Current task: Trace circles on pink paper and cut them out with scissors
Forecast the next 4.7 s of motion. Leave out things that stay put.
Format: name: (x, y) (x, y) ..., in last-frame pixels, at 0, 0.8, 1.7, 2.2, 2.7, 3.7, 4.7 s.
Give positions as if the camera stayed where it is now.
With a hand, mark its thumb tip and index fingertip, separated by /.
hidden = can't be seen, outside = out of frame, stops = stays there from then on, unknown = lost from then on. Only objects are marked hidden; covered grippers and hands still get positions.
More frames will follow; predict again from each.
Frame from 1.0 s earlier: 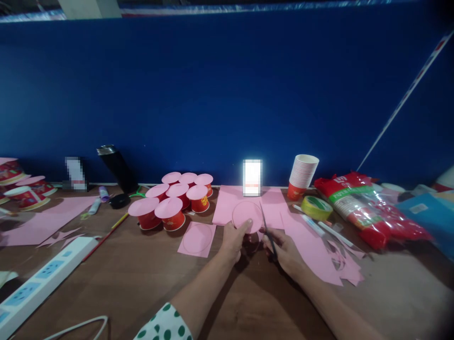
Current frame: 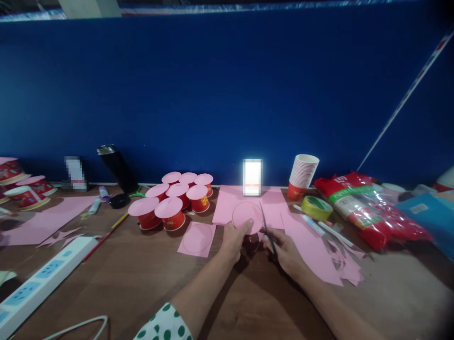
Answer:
left hand: (253, 219)/(252, 221) (253, 218)/(249, 221) (254, 219)/(250, 222) (253, 218)/(248, 220) (250, 216)/(248, 219) (256, 220)/(255, 229) (257, 223)/(256, 234)

